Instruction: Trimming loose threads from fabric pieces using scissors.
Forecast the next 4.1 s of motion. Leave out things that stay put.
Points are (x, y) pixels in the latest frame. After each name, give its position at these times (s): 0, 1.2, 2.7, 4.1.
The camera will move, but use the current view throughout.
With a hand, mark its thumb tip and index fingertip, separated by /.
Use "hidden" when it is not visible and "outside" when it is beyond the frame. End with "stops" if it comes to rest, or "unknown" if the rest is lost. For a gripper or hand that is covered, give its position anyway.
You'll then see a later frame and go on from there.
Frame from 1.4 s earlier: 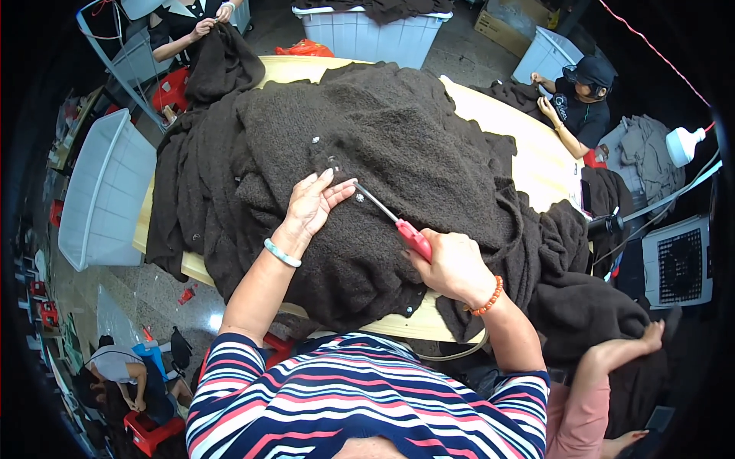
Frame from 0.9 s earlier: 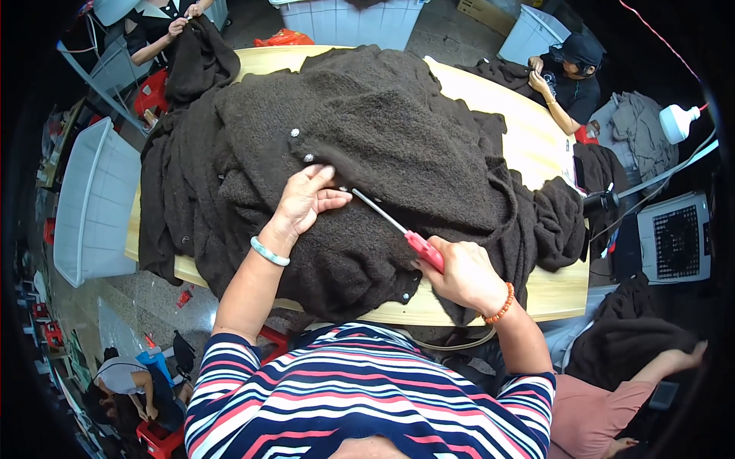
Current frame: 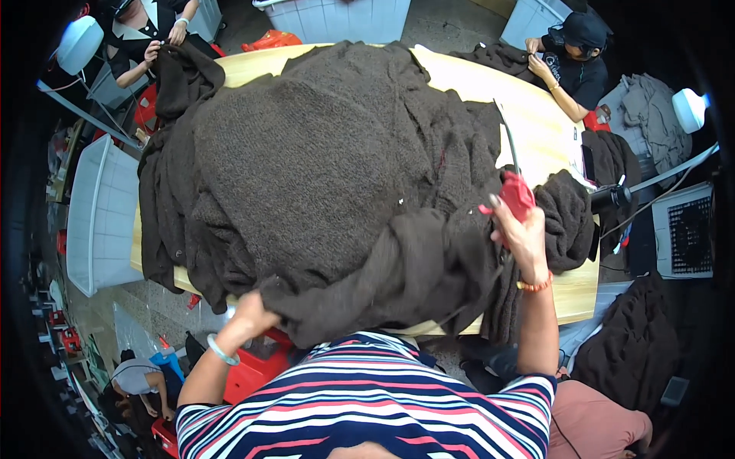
red air blow gun with metal nozzle: (516, 196) (526, 214) (465, 194) (441, 183)
dark brown knit cardigan: (390, 270) (359, 189) (377, 192) (372, 184)
left hand: (288, 315)/(284, 291) (207, 197)/(196, 175) (399, 182)/(399, 144) (369, 119)/(370, 93)
right hand: (490, 200)/(492, 219) (513, 243)/(516, 234) (465, 204)/(472, 195) (442, 195)/(450, 192)

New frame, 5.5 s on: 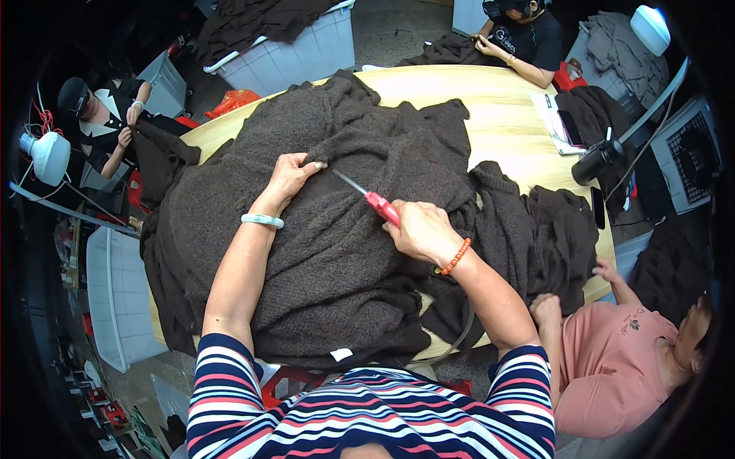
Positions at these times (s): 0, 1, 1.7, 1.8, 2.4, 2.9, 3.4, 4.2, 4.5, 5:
red air blow gun with metal nozzle: (384, 208) (400, 217) (359, 214) (356, 210) (362, 224) (342, 235) (348, 239) (308, 277) (308, 279) (388, 219)
dark brown knit cardigan: (339, 235) (332, 231) (323, 236) (321, 236) (308, 243) (301, 247) (306, 248) (314, 240) (319, 233) (336, 236)
left hand: (321, 164)/(324, 167) (292, 160)/(285, 145) (291, 176)/(276, 177) (292, 177)/(279, 177) (258, 196)/(256, 191) (245, 185)/(233, 170) (269, 198)/(269, 190) (259, 195)/(266, 193) (247, 200)/(255, 199) (324, 159)/(315, 148)
right hand: (388, 226)/(396, 220) (400, 232)/(408, 225) (365, 229)/(376, 222) (362, 228)/(373, 221) (365, 239)/(374, 230) (349, 249)/(358, 241) (353, 252)/(362, 245) (317, 292)/(325, 278) (317, 296)/(325, 286) (388, 236)/(398, 229)

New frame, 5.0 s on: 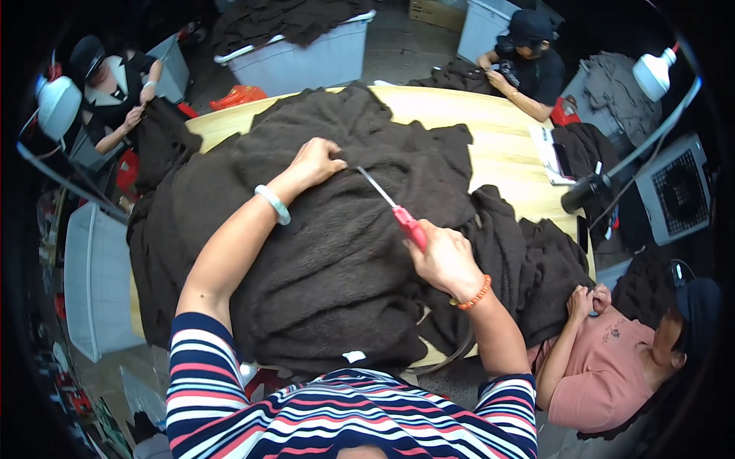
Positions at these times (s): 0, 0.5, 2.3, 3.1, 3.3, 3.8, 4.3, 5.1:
red air blow gun with metal nozzle: (409, 226) (400, 244) (576, 167) (541, 229) (495, 243) (398, 253) (464, 293) (468, 383)
dark brown knit cardigan: (345, 241) (340, 249) (529, 159) (511, 149) stops
dark brown knit cardigan: hidden hidden (508, 256) (477, 216) (354, 224) (286, 255) (322, 290) (390, 316)
left hand: (343, 165)/(333, 153) (317, 195)/(311, 194) (531, 159)/(512, 140) (403, 226)/(412, 219) (264, 262)/(262, 234) (206, 255)/(187, 238) (253, 308)/(228, 272) (342, 333)/(358, 315)
right hand: (408, 242)/(416, 236) (404, 260)/(407, 247) (568, 166)/(572, 168) (528, 238)/(521, 215) (482, 254)/(478, 225) (392, 274)/(388, 246) (452, 310)/(446, 288) (456, 396)/(449, 381)

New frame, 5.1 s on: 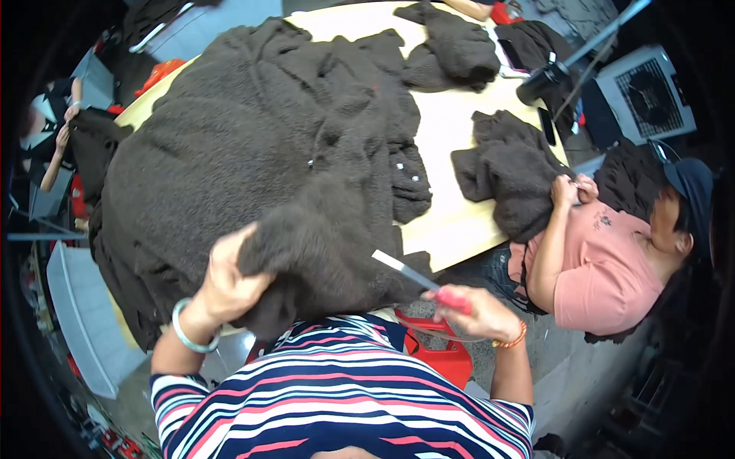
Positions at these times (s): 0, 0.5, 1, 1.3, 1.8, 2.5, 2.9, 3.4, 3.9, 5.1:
red air blow gun with metal nozzle: (450, 299) (505, 196) (529, 128) (468, 179) (461, 163) (344, 123) (332, 105) (482, 115) (394, 236) (254, 266)
dark brown knit cardigan: (322, 229) (590, 118) (543, 71) (330, 116) stops
dark brown knit cardigan: (367, 75) (367, 75) (367, 75) (375, 87) (262, 66) (185, 191) (194, 201) (165, 182) (214, 194) (207, 203)
left hand: (281, 265)/(294, 239) (627, 150)/(640, 136) (440, 141)/(440, 91) (369, 147)/(374, 124) (142, 49)/(163, 29) (203, 264)/(196, 240) (212, 286)/(211, 258) (83, 199)/(80, 178) (158, 214)/(161, 198) (178, 229)/(170, 209)
right hand: (441, 317)/(429, 300) (498, 209)/(505, 191) (522, 139)/(525, 131) (468, 188)/(467, 175) (454, 174)/(447, 153) (339, 142)/(316, 105) (329, 122)/(327, 105) (446, 133)/(434, 109) (389, 240)/(370, 220) (265, 281)/(257, 262)

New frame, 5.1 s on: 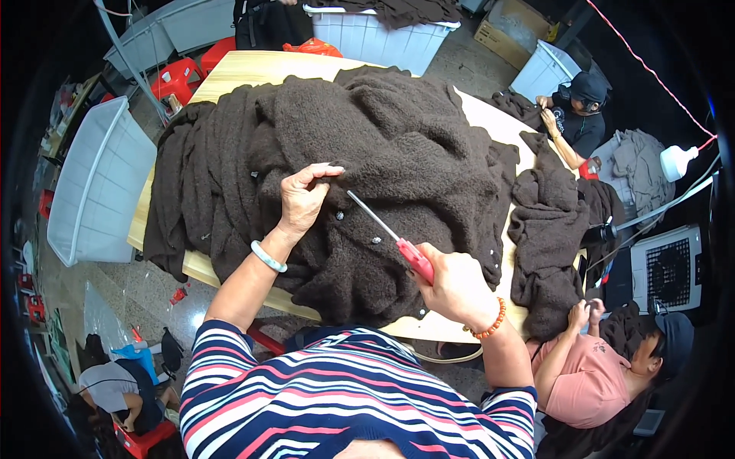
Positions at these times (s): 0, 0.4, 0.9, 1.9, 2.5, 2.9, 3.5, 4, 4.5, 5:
red air blow gun with metal nozzle: (415, 259) (417, 247) (432, 281) (448, 309) (450, 304) (518, 288) (482, 288) (541, 280) (524, 299) (498, 231)
dark brown knit cardigan: (379, 189) (378, 191) (370, 196) (391, 212) (388, 211) (448, 218) (470, 232) (478, 266) (484, 266) (483, 250)
left hand: (323, 187)/(336, 168) (326, 159)/(324, 138) (340, 217)/(345, 210) (360, 225)/(363, 230) (330, 204)/(336, 199) (459, 303)/(471, 296) (445, 370)/(447, 366) (431, 371)/(433, 368) (460, 305)/(449, 292) (474, 334)/(470, 331)
right hand: (417, 275)/(419, 258) (418, 262)/(423, 247) (427, 293)/(435, 282) (450, 316)/(455, 307) (453, 313)/(455, 302) (505, 298)/(506, 298) (458, 308)/(477, 297) (523, 289)/(523, 289) (507, 302)/(514, 296) (480, 256)/(496, 245)

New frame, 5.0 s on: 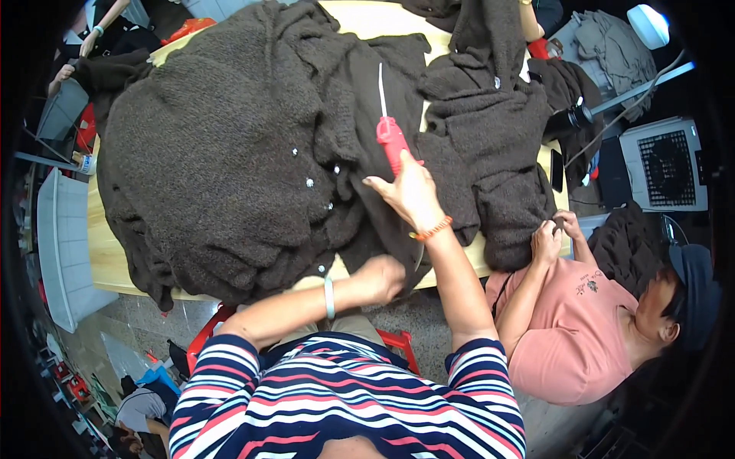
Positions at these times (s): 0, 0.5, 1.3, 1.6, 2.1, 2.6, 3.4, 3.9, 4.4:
red air blow gun with metal nozzle: (392, 142) (450, 95) (355, 142) (378, 96) outside (385, 141) (311, 31) (424, 136) (423, 150)
dark brown knit cardigan: (385, 172) (408, 144) (227, 189) (228, 177) (182, 67) (212, 165) (239, 135) (234, 157) (234, 170)
left hand: (399, 283)/(393, 279) (428, 318)/(390, 304) (102, 202)/(105, 180) (140, 153)/(143, 139) unknown
right hand: (371, 183)/(397, 162) (432, 121)/(433, 125) (334, 170)/(341, 157) (350, 136)/(371, 111) (476, 27)/(477, 9) (364, 171)/(384, 168) (312, 63)/(314, 44) (419, 177)/(414, 143) (409, 162)/(417, 134)

